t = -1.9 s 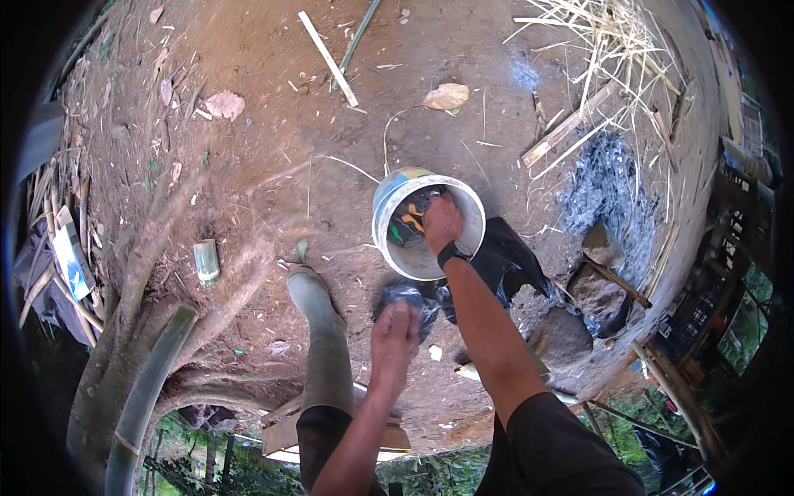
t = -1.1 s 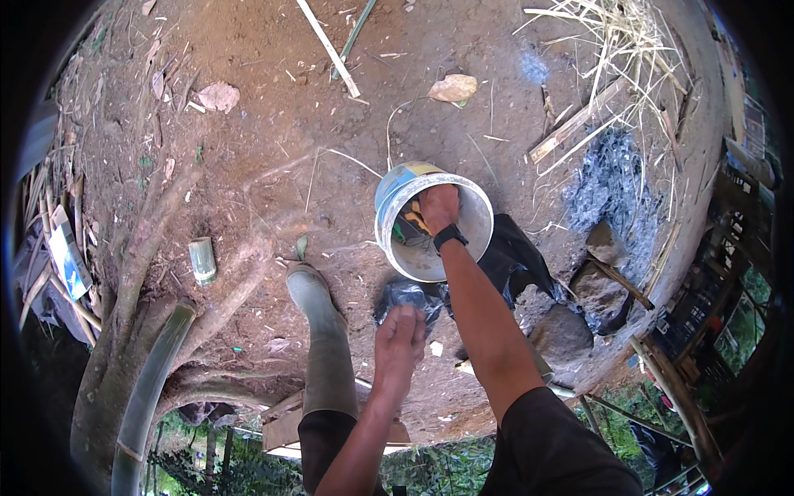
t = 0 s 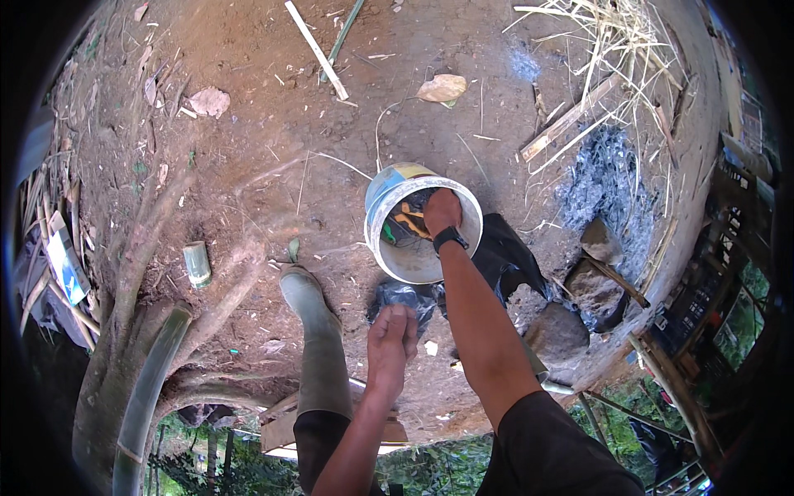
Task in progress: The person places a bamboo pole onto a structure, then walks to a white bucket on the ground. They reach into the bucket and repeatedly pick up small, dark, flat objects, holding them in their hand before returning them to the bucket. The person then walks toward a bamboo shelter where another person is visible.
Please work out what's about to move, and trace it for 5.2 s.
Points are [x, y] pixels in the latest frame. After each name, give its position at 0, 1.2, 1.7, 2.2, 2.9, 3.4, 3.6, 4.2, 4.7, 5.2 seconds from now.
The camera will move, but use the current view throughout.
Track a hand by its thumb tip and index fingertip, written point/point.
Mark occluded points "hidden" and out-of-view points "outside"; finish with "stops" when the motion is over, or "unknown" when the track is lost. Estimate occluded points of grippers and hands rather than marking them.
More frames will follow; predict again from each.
left hand: [400, 308]/[412, 319] [388, 293]/[400, 292] [390, 294]/[404, 297] [411, 301]/[425, 297] [389, 297]/[408, 302] stops
right hand: [430, 200]/[435, 202] [433, 286]/[426, 299] [439, 253]/[436, 262] [426, 193]/[429, 192] [434, 221]/[435, 226] [424, 222]/[427, 215] [406, 212]/[412, 199] [415, 245]/[413, 236] [419, 219]/[422, 217] [419, 225]/[428, 235]

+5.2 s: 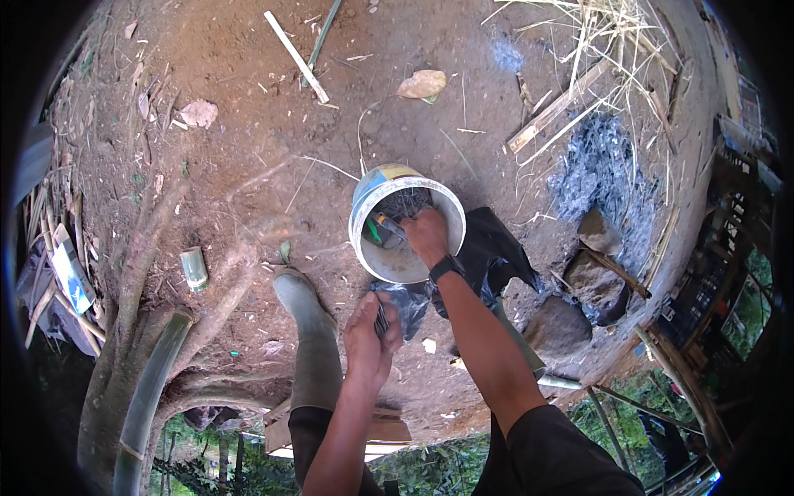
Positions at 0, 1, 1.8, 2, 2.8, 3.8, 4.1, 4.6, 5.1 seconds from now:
bunch of metal nails: [381, 320] [369, 313] [376, 326] [379, 324] [377, 330] [384, 333] [384, 336] stops
left hand: [370, 297]/[385, 299] [345, 292]/[364, 288] [365, 296]/[383, 301] [369, 296]/[386, 302] [367, 299]/[382, 302] [377, 308]/[392, 307] [377, 311]/[391, 310] [368, 310]/[383, 308] [372, 314]/[387, 314]
right hand: [404, 221]/[414, 232] [394, 328]/[407, 328] [389, 197]/[394, 192] [393, 194]/[398, 190] [406, 265]/[415, 258] [403, 213]/[406, 211] [399, 216]/[404, 216] [396, 226]/[398, 226] [403, 194]/[404, 198]

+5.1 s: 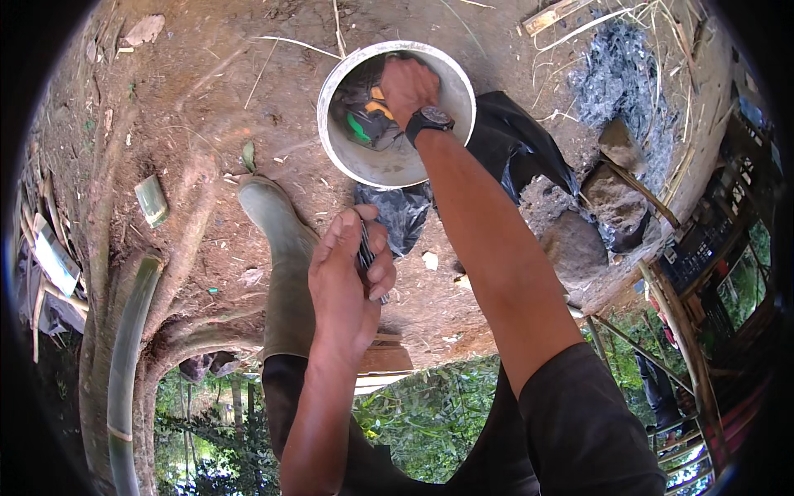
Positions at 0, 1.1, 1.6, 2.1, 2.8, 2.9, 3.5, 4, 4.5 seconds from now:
left hand: [349, 215]/[371, 213] [341, 216]/[367, 216] [349, 213]/[376, 215] [347, 217]/[372, 217] [355, 222]/[379, 221] [355, 222]/[379, 221] [344, 224]/[368, 222] [334, 220]/[357, 213] [341, 221]/[366, 227]
right hand: [394, 70]/[395, 77] [378, 70]/[393, 69] [380, 104]/[380, 90] [388, 123]/[400, 123] [369, 108]/[380, 113] [365, 111]/[377, 112] [373, 124]/[370, 126] [400, 156]/[390, 150] [380, 140]/[385, 141]

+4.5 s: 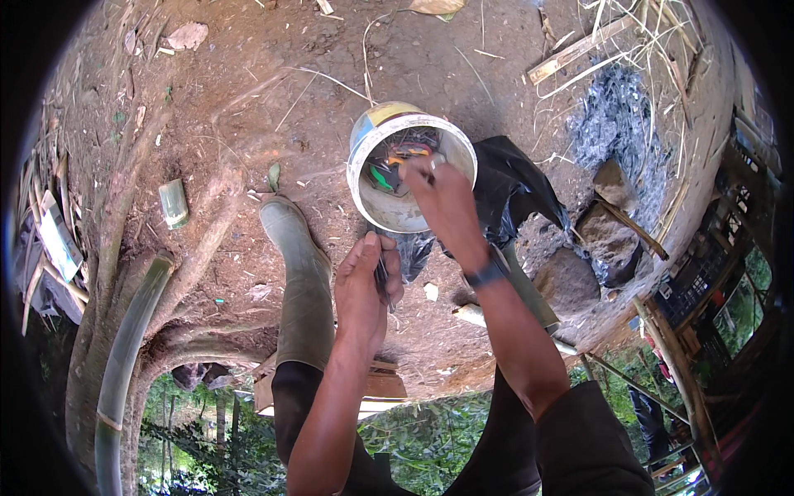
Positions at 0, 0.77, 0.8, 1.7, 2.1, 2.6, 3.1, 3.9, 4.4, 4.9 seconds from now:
bunch of metal nails: [381, 275] [379, 271] [378, 271] [383, 263] [387, 267] [384, 258] [389, 253] [387, 258] [395, 255] [393, 254]
left hand: [368, 240]/[389, 248] [361, 238]/[383, 239] [360, 238]/[382, 239] [363, 234]/[385, 229] [366, 237]/[388, 232] [343, 231]/[385, 222] [362, 233]/[392, 225] [347, 232]/[387, 225] [366, 232]/[393, 225] [382, 235]/[401, 232]
right hand: [405, 173]/[408, 175] [393, 164]/[401, 166] [398, 171]/[405, 176] [429, 225]/[434, 215] [402, 134]/[405, 130] [406, 137]/[415, 135] [408, 278]/[408, 255] [405, 145]/[409, 139] [422, 221]/[425, 211] [697, 250]/[674, 245]

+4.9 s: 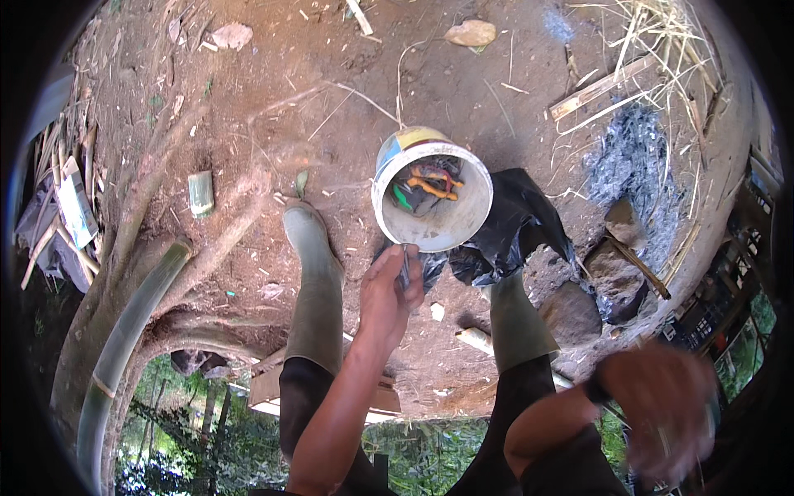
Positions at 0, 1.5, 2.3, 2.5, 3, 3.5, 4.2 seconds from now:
bunch of metal nails: [404, 269] hidden hidden [522, 489] [520, 489] [505, 486] hidden
left hand: [396, 251]/[413, 251] [574, 385]/[568, 367] outside outside [554, 478]/[552, 474] [532, 479]/[529, 474] [562, 441]/[560, 437]
right hand: [672, 280]/[647, 274] [598, 406]/[578, 368] [534, 470]/[544, 468] [520, 485]/[530, 483] [516, 488]/[526, 485] [501, 484]/[509, 482] [531, 478]/[532, 480]

